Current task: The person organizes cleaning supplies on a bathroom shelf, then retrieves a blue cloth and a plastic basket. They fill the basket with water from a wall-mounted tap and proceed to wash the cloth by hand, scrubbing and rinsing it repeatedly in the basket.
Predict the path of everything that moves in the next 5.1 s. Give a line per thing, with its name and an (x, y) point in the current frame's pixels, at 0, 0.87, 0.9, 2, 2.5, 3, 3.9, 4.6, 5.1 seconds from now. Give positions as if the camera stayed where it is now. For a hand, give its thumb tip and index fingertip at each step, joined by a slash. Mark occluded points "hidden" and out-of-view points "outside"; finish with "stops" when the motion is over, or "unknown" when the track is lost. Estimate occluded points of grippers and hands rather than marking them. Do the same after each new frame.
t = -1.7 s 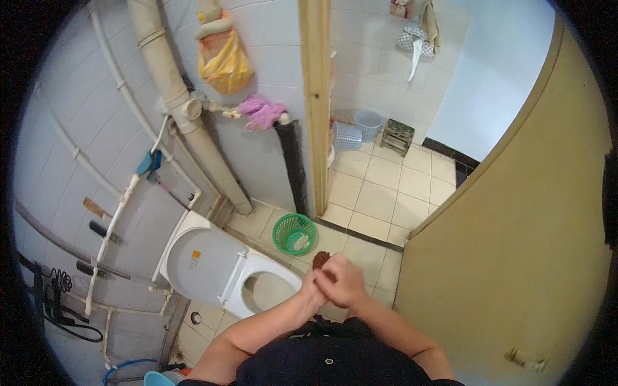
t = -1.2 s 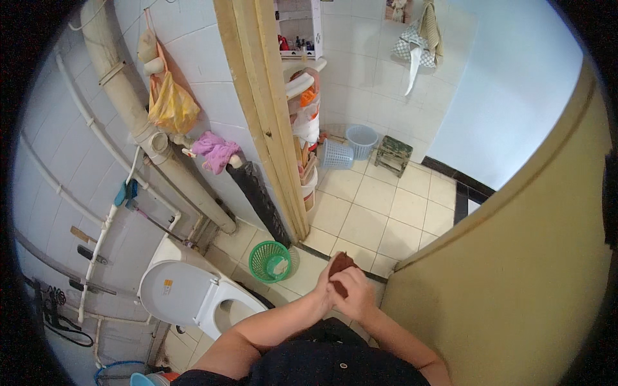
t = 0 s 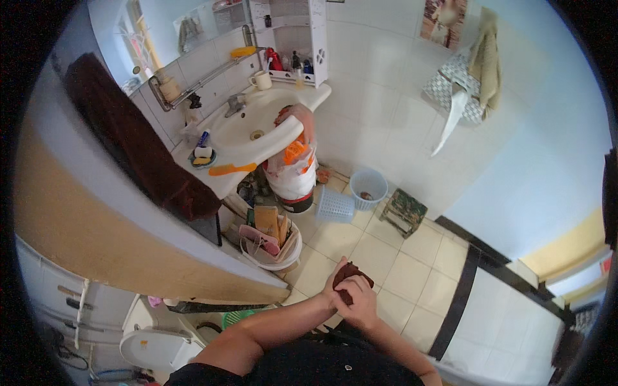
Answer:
brown cloth: (351, 279) (380, 214) (380, 212) (378, 222) (381, 201) (399, 191) (337, 348) outside outside
pale blue plastic basket: (335, 206) (335, 206) (335, 206) (338, 206) (332, 207) (348, 227) outside outside outside
pale blue basket with stained bottom: (368, 188) (368, 188) (368, 188) (371, 193) (366, 176) (365, 176) (288, 368) outside outside
left hand: (347, 263)/(358, 271) (366, 202)/(366, 205) (365, 200)/(365, 203) (327, 218)/(318, 215) (353, 222)/(351, 213) (364, 221)/(359, 200) (329, 384)/(322, 384) outside outside
right hand: (339, 290)/(344, 284) (385, 204)/(385, 201) (385, 201)/(384, 199) (376, 216)/(378, 212) (382, 192)/(382, 191) (392, 182)/(388, 181) (326, 350)/(317, 352) outside outside

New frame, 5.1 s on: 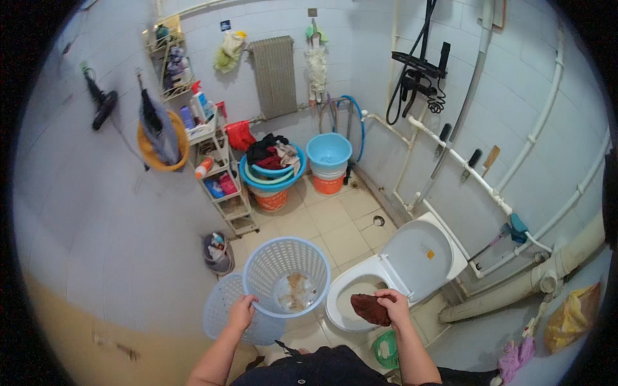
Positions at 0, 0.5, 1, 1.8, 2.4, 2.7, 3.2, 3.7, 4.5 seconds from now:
brown cloth: (370, 309) (385, 216) (386, 149) (405, 125) (415, 102) (415, 100) (417, 101) (397, 165) (341, 275)
pale blue plastic basket: (237, 311) (259, 223) (286, 165) (308, 156) (304, 160) (306, 161) (305, 161) (311, 135) (325, 204)
pale blue basket with stained bottom: (287, 277) (314, 212) (335, 173) (357, 161) (352, 164) (352, 164) (353, 164) (360, 145) (363, 254)
left hand: (254, 306)/(256, 301) (278, 226)/(281, 221) (303, 177)/(307, 174) (325, 166)/(329, 163) (322, 169)/(326, 167) (322, 169)/(326, 167) (323, 170)/(326, 168) (329, 149)/(333, 147) (320, 209)/(324, 208)
right hand: (379, 301)/(378, 295) (392, 202)/(391, 209) (395, 139)/(397, 140) (409, 105)/(416, 105) (415, 84)/(420, 76) (416, 83)/(419, 75) (416, 85)/(419, 75) (396, 146)/(402, 150) (357, 267)/(359, 274)

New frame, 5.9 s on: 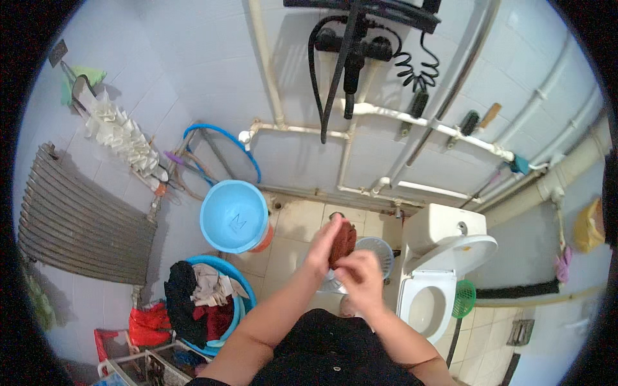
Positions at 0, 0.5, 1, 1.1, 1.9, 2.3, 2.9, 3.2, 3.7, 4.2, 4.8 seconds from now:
brown cloth: (342, 243) (348, 281) (400, 343) (405, 346) (388, 344) (393, 352) (389, 353) (385, 345) (384, 346) (386, 332) (384, 331)
black shower hose: (336, 82) (336, 82) (336, 82) (336, 82) (336, 82) (336, 82) (336, 82) (336, 82) (336, 82) (375, 74) (280, 22)
left hand: (337, 217)/(345, 226) (349, 236)/(354, 244) (357, 107)/(361, 106) (342, 70)/(346, 67) (372, 41)/(346, 26) (360, 44)/(356, 24) (361, 47)/(361, 25) (359, 45)/(367, 27) (374, 63)/(381, 40) (380, 63)/(362, 38) (272, 15)/(270, 9)
right hand: (334, 276)/(339, 264) (351, 277)/(363, 269) (424, 325)/(427, 326) (430, 333)/(434, 334) (417, 341)/(420, 343) (422, 348)/(424, 350) (419, 349)/(421, 351) (414, 341)/(416, 343) (413, 339)/(416, 340) (413, 322)/(416, 323) (413, 324)/(415, 325)

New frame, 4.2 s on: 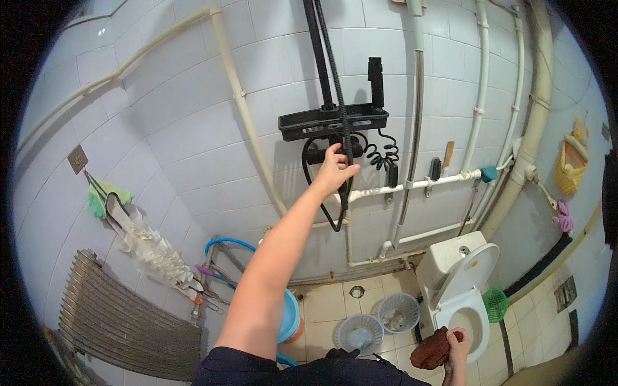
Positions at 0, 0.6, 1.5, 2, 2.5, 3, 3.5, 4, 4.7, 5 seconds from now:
brown cloth: (431, 350) (428, 350) (429, 353) (435, 363) (435, 364) (431, 364) (428, 364) (433, 372) (445, 373) (448, 377)
black shower hose: (348, 159) (262, 136) (305, 157) stops
left hand: (355, 165)/(336, 146) (263, 140)/(260, 134) (324, 168)/(323, 163) (345, 154)/(325, 144) (345, 147)/(327, 141) (336, 152)/(335, 134) (335, 151)/(337, 133) (340, 180)/(334, 182) (334, 177)/(329, 180) (332, 177)/(324, 181)
right hand: (448, 333)/(451, 332) (450, 334)/(451, 334) (450, 338)/(452, 338) (458, 347)/(459, 348) (457, 350)/(458, 349) (454, 350)/(455, 349) (451, 351)/(452, 350) (456, 359)/(457, 360) (467, 361)/(467, 361) (469, 364)/(469, 365)

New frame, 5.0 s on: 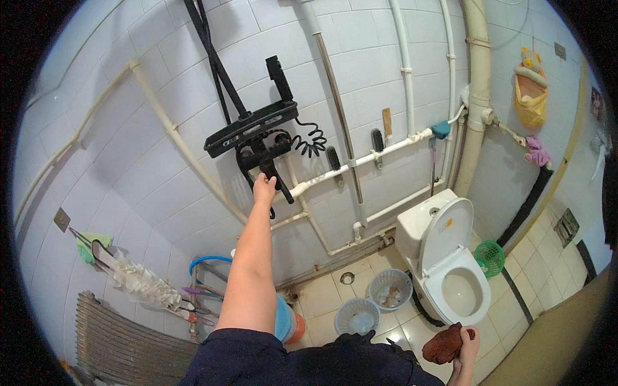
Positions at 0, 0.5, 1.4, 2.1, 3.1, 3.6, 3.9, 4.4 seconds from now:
brown cloth: (443, 345) (440, 346) (437, 330) (426, 296) (316, 266) (325, 269) (313, 288) (275, 318)
left hand: (272, 176)/(267, 182) (272, 174)/(273, 180) (311, 270)/(314, 270) (326, 333)/(328, 331) (298, 258)/(311, 257) (308, 265)/(315, 270) (300, 280)/(312, 276) (259, 318)/(265, 310)
right hand: (463, 328)/(464, 329) (461, 329)/(462, 330) (457, 311)/(457, 311) (436, 272)/(434, 273) (326, 250)/(324, 247) (323, 250)/(326, 252) (310, 285)/(309, 279) (324, 251)/(319, 256)

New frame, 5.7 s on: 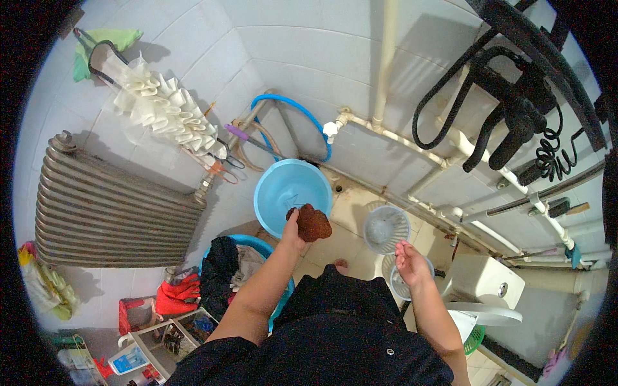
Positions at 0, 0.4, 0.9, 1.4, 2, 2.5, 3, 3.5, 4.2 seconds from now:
brown cloth: (312, 223) (294, 206) (352, 238) (336, 293) (337, 327) (269, 337) (259, 331) (295, 328) (376, 349)
left hand: (296, 209)/(309, 209) (275, 199)/(283, 198) (336, 228)/(348, 221) (308, 292)/(310, 283) (311, 320)/(320, 313) (271, 356)/(269, 324) (246, 309)/(255, 310) (257, 304)/(277, 299) (382, 326)/(396, 325)
right hand: (405, 245)/(402, 241) (414, 248)/(412, 244) (368, 236)/(361, 230) (357, 287)/(346, 274) (324, 313)/(323, 302) (270, 337)/(258, 314) (258, 354)/(262, 344) (306, 318)/(291, 310) (382, 356)/(392, 353)

